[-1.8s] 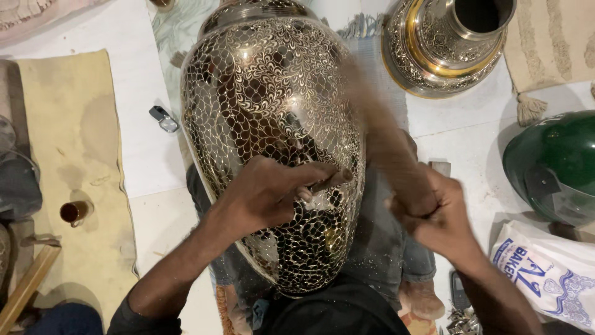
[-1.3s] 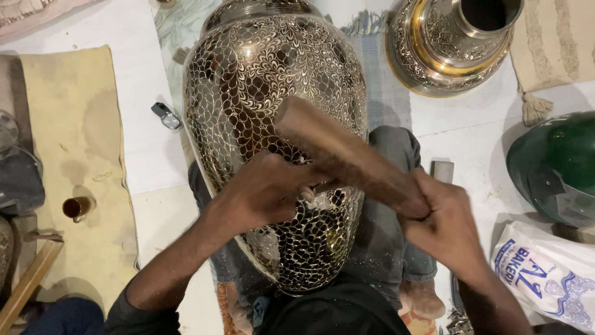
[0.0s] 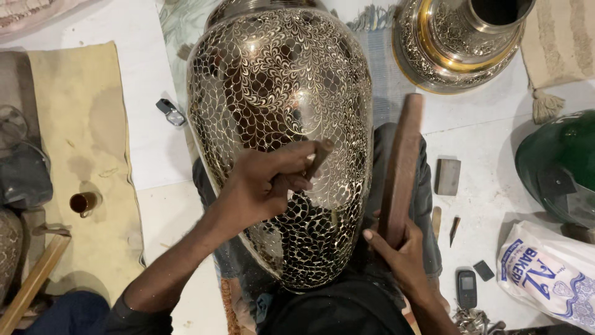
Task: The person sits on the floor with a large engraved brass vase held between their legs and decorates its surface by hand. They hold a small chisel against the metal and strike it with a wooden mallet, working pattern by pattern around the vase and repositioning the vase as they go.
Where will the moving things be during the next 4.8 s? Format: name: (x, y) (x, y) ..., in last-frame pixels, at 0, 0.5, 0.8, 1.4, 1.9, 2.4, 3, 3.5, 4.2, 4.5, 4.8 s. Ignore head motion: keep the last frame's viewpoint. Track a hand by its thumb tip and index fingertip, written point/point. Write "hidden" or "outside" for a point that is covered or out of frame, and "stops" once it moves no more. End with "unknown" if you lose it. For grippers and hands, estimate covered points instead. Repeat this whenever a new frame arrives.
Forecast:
small metal chisel: (317, 160) (334, 187) (340, 190) (340, 194) (343, 195) (344, 196) (247, 140) (322, 167) (321, 186) hidden hidden
wooden mallet stick: (402, 172) (373, 170) (489, 186) (478, 201) (395, 187) (461, 208) (412, 177) (397, 162) (299, 132) (272, 147) (268, 142)
left hand: (283, 183)/(318, 144) (295, 177)/(335, 177) (305, 175)/(345, 181) (306, 181)/(340, 187) (313, 176)/(341, 188) (309, 176)/(336, 193) (265, 156)/(265, 144) (328, 180)/(332, 158) (314, 182)/(318, 165) (311, 187)/(312, 182) (308, 188)/(310, 180)
right hand: (368, 234)/(377, 220) (367, 231)/(379, 219) (381, 230)/(392, 228) (385, 240)/(399, 245) (384, 241)/(389, 235) (378, 237)/(390, 243) (370, 238)/(381, 231) (367, 227)/(380, 212) (428, 208)/(416, 157) (436, 207)/(432, 167) (446, 211)/(443, 175)

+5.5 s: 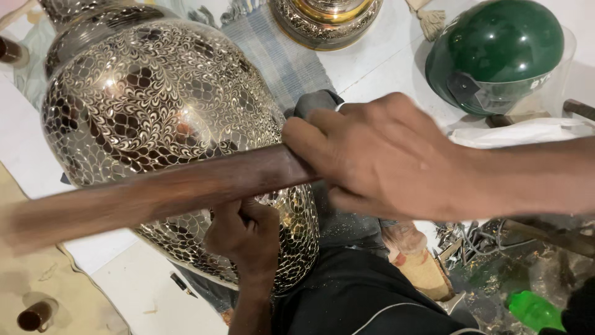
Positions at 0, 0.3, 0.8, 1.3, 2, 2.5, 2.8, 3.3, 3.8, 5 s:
small metal chisel: hidden hidden hidden hidden (158, 230) (186, 206) (201, 196) hidden hidden (215, 187)
wooden mallet stick: (165, 194) (159, 188) (155, 186) (159, 181) (352, 68) (355, 107) (247, 128) (143, 215) (74, 220) (48, 189)
left hand: (246, 198)/(245, 190) (248, 197)/(242, 187) (242, 189)/(238, 182) (246, 192)/(237, 175) (194, 224)/(158, 219) (206, 202)/(187, 194) (210, 199)/(195, 190) (210, 201)/(195, 199) (210, 196)/(190, 196) (215, 199)/(201, 182)
right hand: (334, 178)/(318, 138) (350, 173)/(330, 142) (333, 174)/(322, 145) (330, 177)/(320, 156) (330, 133)/(344, 138) (353, 175)/(361, 156) (334, 175)/(321, 142) (297, 167)/(263, 152) (271, 170)/(239, 154) (244, 163)/(218, 152)

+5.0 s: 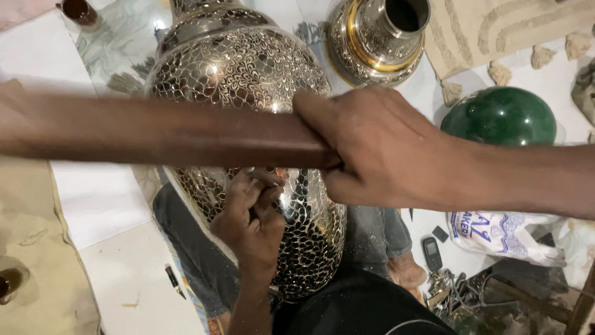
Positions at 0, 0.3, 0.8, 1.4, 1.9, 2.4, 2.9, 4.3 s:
small metal chisel: (268, 178) (272, 186) (274, 172) (281, 167) (286, 165) (287, 168) (286, 172) (285, 173)
wooden mallet stick: (167, 132) (217, 160) (177, 110) (221, 95) (250, 68) (257, 127) (261, 137) (263, 139)
left hand: (262, 190)/(259, 170) (266, 190)/(260, 162) (266, 189)/(271, 166) (265, 188)/(274, 160) (267, 183)/(278, 154) (269, 178)/(285, 162) (273, 177)/(285, 160) (272, 177)/(282, 158)
right hand: (336, 153)/(319, 138) (361, 159)/(343, 129) (365, 149)/(340, 126) (377, 144)/(366, 127) (373, 150)/(359, 130) (391, 158)/(380, 142) (390, 161)/(377, 136) (391, 159)/(376, 135)

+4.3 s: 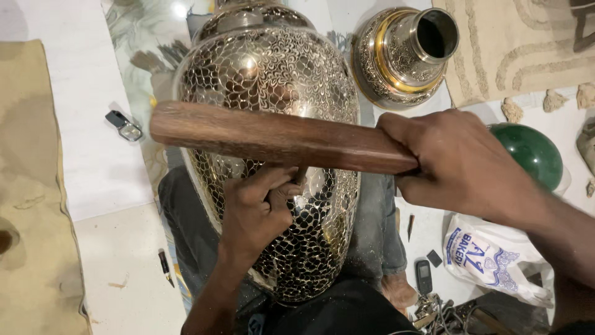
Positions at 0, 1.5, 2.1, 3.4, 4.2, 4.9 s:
large engraved brass vase: (270, 155) (270, 155) (270, 155) (295, 139) (298, 137) (271, 170)
small metal chisel: (300, 175) (301, 165) (303, 171) (177, 237) (220, 218) (260, 225)
wooden mallet stick: (284, 138) (288, 74) (285, 126) (388, 183) (390, 180) (320, 156)
left hand: (287, 177)/(300, 160) (281, 176)/(295, 155) (287, 174)/(301, 153) (193, 236)/(176, 232) (237, 225)/(221, 209) (270, 224)/(260, 211)
right hand: (408, 177)/(397, 151) (402, 160)/(395, 146) (401, 174)/(391, 147) (369, 225)/(372, 222) (377, 221)/(382, 218) (346, 241)/(348, 224)

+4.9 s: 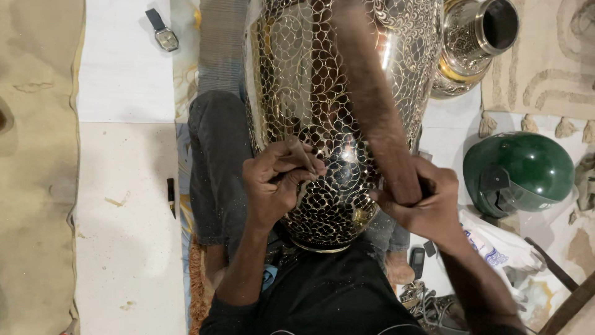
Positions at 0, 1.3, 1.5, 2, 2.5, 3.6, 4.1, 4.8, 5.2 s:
large engraved brass vase: (339, 98) (339, 98) (339, 98) (339, 98) (335, 109) (335, 107) (338, 94) stops
small metal chisel: (303, 158) (311, 168) (310, 169) (304, 168) (193, 105) (199, 105) (301, 156) (313, 153) (313, 152)
wooden mallet stick: (376, 104) (274, 107) (277, 122) (304, 138) outside (421, 45) (306, 120) (292, 112) (292, 78)
left hand: (310, 161)/(310, 141) (302, 161)/(318, 154) (298, 162)/(316, 157) (293, 158)/(314, 157) (213, 120)/(193, 94) (215, 120)/(201, 99) (300, 154)/(303, 133) (299, 153)/(315, 142) (301, 153)/(316, 145)
right hand: (380, 196)/(387, 179) (418, 179)/(403, 152) (413, 185)/(403, 148) (416, 182)/(404, 152) (415, 99)/(415, 39) (466, 86)/(390, 90) (383, 181)/(376, 141) (384, 169)/(369, 130) (412, 170)/(403, 147)

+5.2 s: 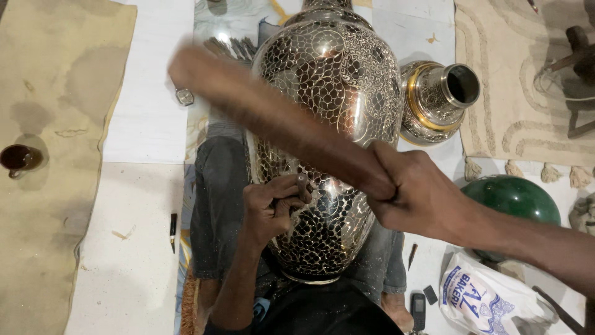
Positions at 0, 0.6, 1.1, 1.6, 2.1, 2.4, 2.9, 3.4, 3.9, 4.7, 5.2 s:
small metal chisel: (303, 187) (304, 193) (305, 190) (304, 197) (304, 200) (304, 197) (296, 179) (304, 195) (308, 184) (308, 193) (307, 191)
wooden mallet stick: (282, 123) (292, 159) (297, 137) (305, 169) (306, 173) (311, 164) (329, 163) (310, 169) (308, 148) (307, 165) (303, 160)
left hand: (293, 189)/(305, 180) (289, 188)/(305, 187) (289, 189)/(304, 177) (285, 188)/(308, 184) (282, 200)/(309, 182) (281, 198)/(306, 183) (284, 187)/(298, 167) (287, 191)/(309, 189) (296, 179)/(308, 170) (293, 187)/(311, 175) (293, 185)/(310, 174)
right hand: (387, 200)/(377, 180) (388, 207)/(378, 180) (389, 206)/(380, 177) (398, 210)/(386, 187) (394, 216)/(389, 189) (400, 223)/(391, 188) (384, 223)/(380, 202) (394, 209)/(392, 188) (390, 202)/(383, 179) (403, 203)/(395, 182) (403, 206)/(393, 178)

